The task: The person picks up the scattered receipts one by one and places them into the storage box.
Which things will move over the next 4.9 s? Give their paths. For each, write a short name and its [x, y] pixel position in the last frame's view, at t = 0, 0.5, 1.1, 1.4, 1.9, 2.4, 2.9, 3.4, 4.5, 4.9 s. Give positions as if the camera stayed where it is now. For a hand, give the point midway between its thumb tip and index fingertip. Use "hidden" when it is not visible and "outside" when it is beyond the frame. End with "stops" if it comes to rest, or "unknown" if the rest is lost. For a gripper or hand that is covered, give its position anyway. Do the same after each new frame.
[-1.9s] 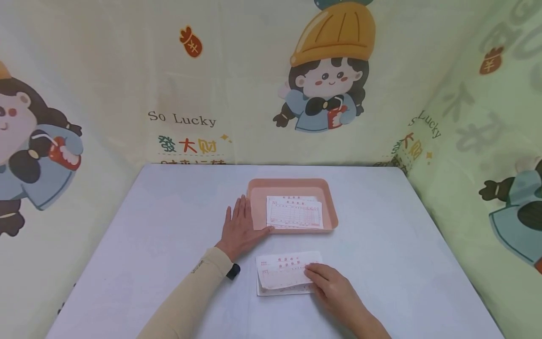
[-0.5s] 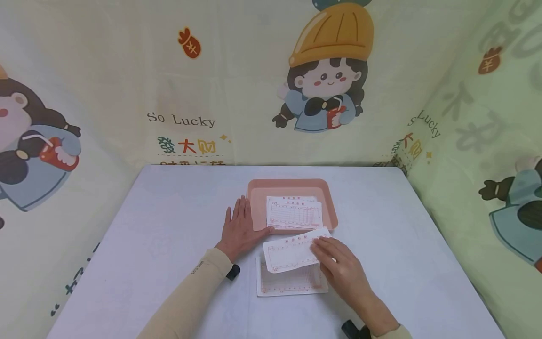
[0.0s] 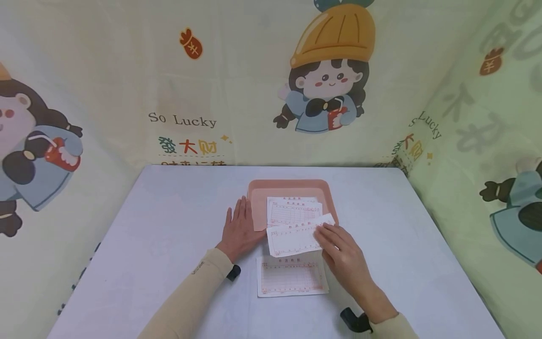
white receipt with red print: [301, 236] [302, 225] [298, 210] [296, 207] [297, 210] stops
right hand: [319, 240] [320, 230] [314, 215] [310, 211] [308, 214] [306, 219] [305, 218] [309, 217] [313, 241] [316, 249]

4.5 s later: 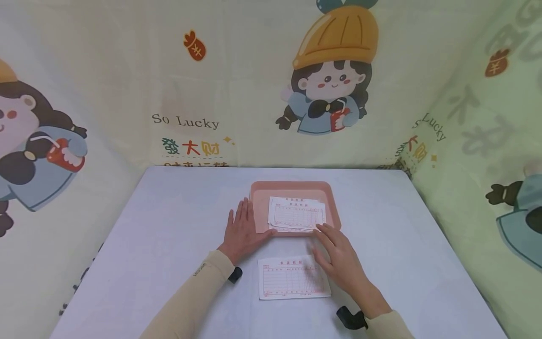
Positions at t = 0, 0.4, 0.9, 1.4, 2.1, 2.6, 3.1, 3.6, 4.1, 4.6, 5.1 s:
white receipt with red print: [293, 278] [293, 278] [293, 278] [293, 278] [293, 277] [291, 278] [292, 279] [297, 273] [297, 273] [297, 272] [298, 264]
right hand: [315, 243] [318, 251] [313, 266] [307, 284] [307, 292] [307, 291] [309, 289] [312, 290] [312, 286] [312, 287] [315, 276]

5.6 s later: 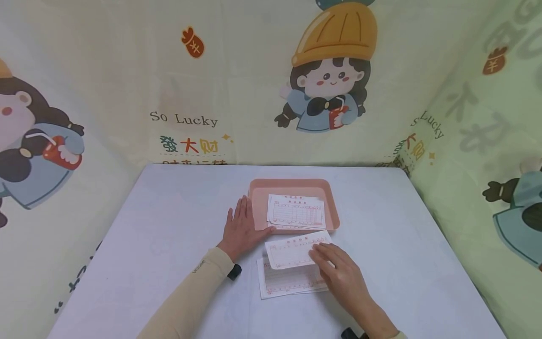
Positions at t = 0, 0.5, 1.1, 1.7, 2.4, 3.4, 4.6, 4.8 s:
white receipt with red print: [299, 250] [300, 240] [303, 226] [301, 215] [298, 211] stops
right hand: [315, 259] [315, 249] [318, 236] [314, 223] [307, 217] [305, 218] [316, 240] [315, 247]

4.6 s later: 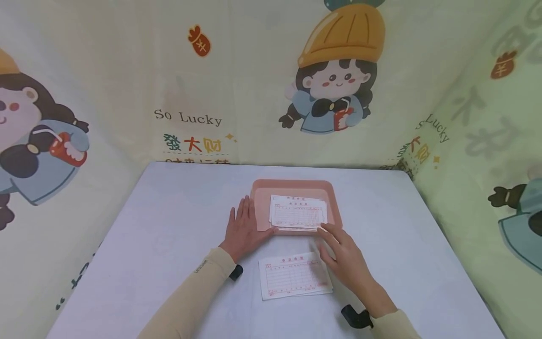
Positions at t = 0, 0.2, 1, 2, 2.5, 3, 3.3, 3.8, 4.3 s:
right hand: [319, 241] [318, 248] [312, 270] [308, 286] [307, 287] [312, 287] [310, 285] [314, 282] [314, 272]

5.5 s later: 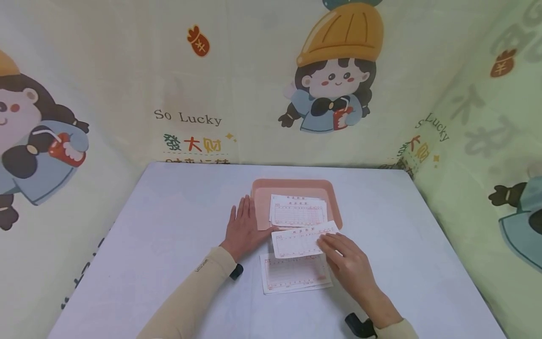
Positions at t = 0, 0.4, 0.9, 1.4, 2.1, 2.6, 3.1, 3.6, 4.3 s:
white receipt with red print: [305, 240] [305, 230] [306, 219] [304, 215] stops
right hand: [323, 250] [323, 241] [321, 228] [317, 221] [312, 222] [311, 221] [315, 225] [316, 235] [317, 249]

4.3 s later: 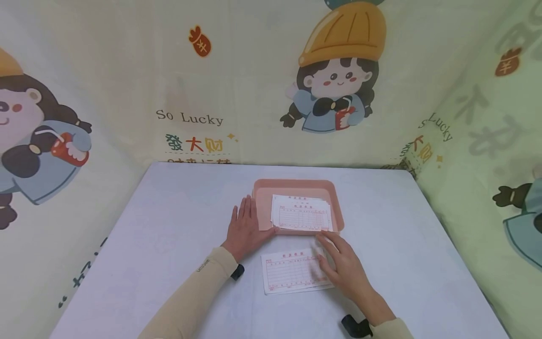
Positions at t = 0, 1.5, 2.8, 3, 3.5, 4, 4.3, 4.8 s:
right hand: [319, 250] [313, 277] [311, 283] [312, 283] [315, 283] [313, 278] [312, 279] [313, 272]

